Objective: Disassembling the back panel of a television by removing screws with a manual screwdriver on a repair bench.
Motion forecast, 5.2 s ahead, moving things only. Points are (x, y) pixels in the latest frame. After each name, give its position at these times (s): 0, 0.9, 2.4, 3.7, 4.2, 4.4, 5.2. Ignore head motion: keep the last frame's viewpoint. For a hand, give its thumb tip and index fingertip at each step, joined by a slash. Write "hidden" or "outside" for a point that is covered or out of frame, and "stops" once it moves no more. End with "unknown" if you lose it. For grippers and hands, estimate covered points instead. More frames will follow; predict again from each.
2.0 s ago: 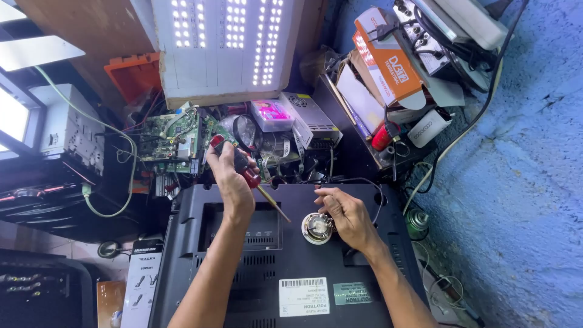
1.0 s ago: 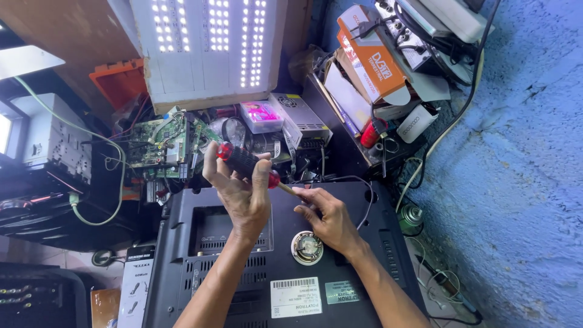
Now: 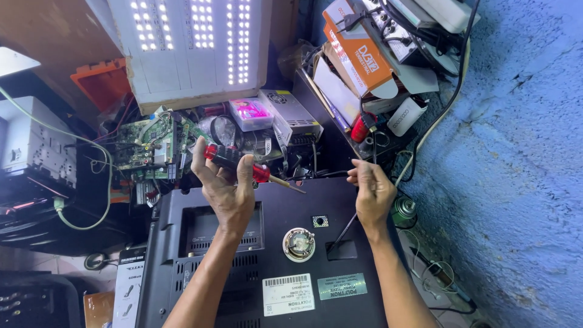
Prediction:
red and black screwdriver: (253, 169) (252, 173) (362, 182) (383, 197) (377, 192) stops
left hand: (246, 160)/(201, 143) (245, 156)/(201, 139) (388, 191)/(374, 145) (402, 205)/(411, 158) (396, 202)/(401, 150) (404, 210)/(406, 154) (396, 203)/(405, 151)
right hand: (362, 163)/(351, 163) (322, 236)/(320, 228) (358, 216)/(356, 213) (358, 219)/(358, 214) (359, 217)/(358, 213) (361, 217)/(358, 214) (364, 216)/(358, 213)

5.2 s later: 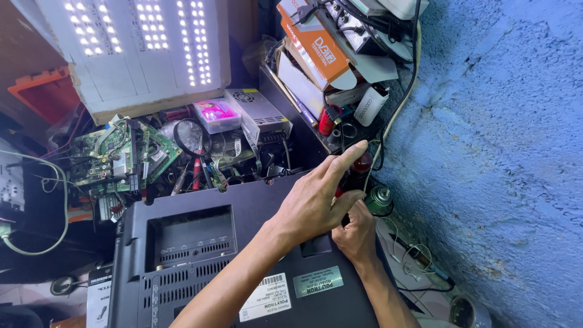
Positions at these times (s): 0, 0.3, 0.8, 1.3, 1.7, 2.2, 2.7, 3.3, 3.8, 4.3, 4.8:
left hand: (360, 192)/(363, 141) (363, 199)/(358, 149) (353, 197)/(353, 151) (365, 197)/(361, 140) (365, 200)/(364, 140) (360, 194)/(361, 147) (361, 199)/(370, 147) (358, 197)/(357, 141) (358, 202)/(361, 152) (356, 199)/(356, 149) (361, 200)/(359, 144)
right hand: (339, 208)/(332, 206) (347, 214)/(337, 213) (347, 210)/(334, 206) (343, 212)/(336, 211) (340, 211)/(336, 215) (343, 212)/(338, 220) (338, 210)/(335, 215) (348, 210)/(339, 215) (345, 210)/(337, 213) (344, 209)/(334, 210) (347, 210)/(340, 214)

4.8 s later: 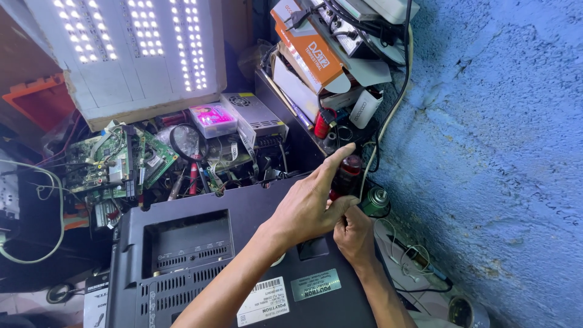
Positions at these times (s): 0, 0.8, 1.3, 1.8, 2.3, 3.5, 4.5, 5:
left hand: (356, 203)/(353, 146) (352, 205)/(354, 152) (352, 205)/(354, 155) (350, 205)/(354, 147) (349, 207)/(357, 158) (341, 200)/(342, 163) (342, 202)/(347, 167) (347, 206)/(350, 165)

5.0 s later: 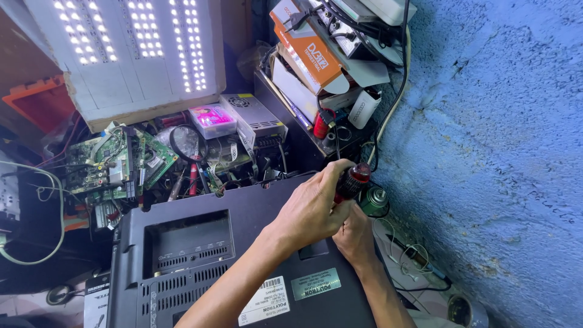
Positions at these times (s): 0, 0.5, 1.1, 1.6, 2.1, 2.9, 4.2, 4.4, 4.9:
left hand: (346, 206)/(350, 166) (355, 202)/(354, 155) (361, 201)/(356, 151) (351, 209)/(349, 169) (355, 195)/(364, 151) (364, 203)/(361, 159) (355, 201)/(363, 153) (350, 194)/(362, 153) (353, 194)/(355, 146)
right hand: (334, 210)/(334, 216) (344, 218)/(334, 209) (345, 216)/(336, 215) (345, 209)/(339, 209) (340, 211)/(332, 212) (338, 216)/(334, 222) (335, 210)/(334, 213) stops

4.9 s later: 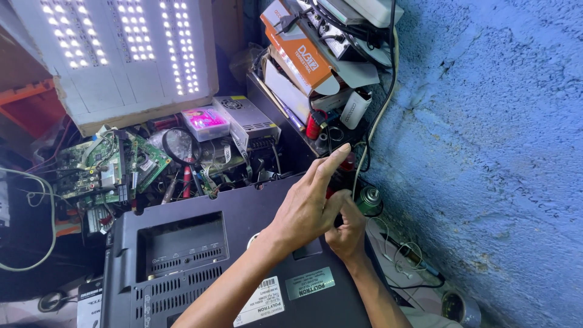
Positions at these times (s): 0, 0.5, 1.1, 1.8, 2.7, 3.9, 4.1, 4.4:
red and black screwdriver: (336, 185) (335, 186) (339, 188) (334, 187) (330, 185) (325, 178) (321, 174) (310, 167)
left hand: (345, 193)/(346, 146) (351, 194)/(341, 138) (353, 202)/(343, 144) (346, 201)/(344, 149) (341, 202)/(337, 156) (338, 194)/(324, 159) (336, 190)/(318, 153) (326, 184)/(306, 140)
right hand: (326, 208)/(324, 208) (324, 207)/(328, 201) (335, 206)/(336, 205) (335, 208)/(328, 203) (327, 204)/(325, 209) (327, 205)/(323, 204) (318, 209)/(319, 198) (302, 217)/(309, 200)

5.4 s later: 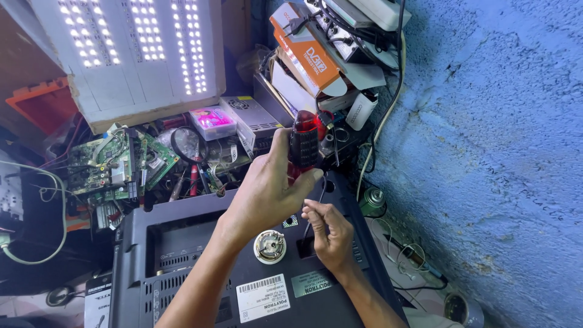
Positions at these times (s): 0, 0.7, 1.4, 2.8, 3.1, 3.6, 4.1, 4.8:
red and black screwdriver: (301, 164) (291, 163) (299, 162) (346, 176) (342, 176) (343, 173) stops
left hand: (318, 173)/(297, 156) (308, 167)/(290, 142) (315, 171)/(297, 142) (364, 181)/(343, 153) (360, 180)/(339, 155) (361, 177)/(340, 151) stops
right hand: (311, 213)/(306, 204) (332, 205)/(345, 190) (326, 209)/(348, 195) (371, 210)/(356, 206) (353, 201)/(355, 201) (354, 198)/(353, 198) (361, 203)/(353, 192) (361, 203)/(351, 193)

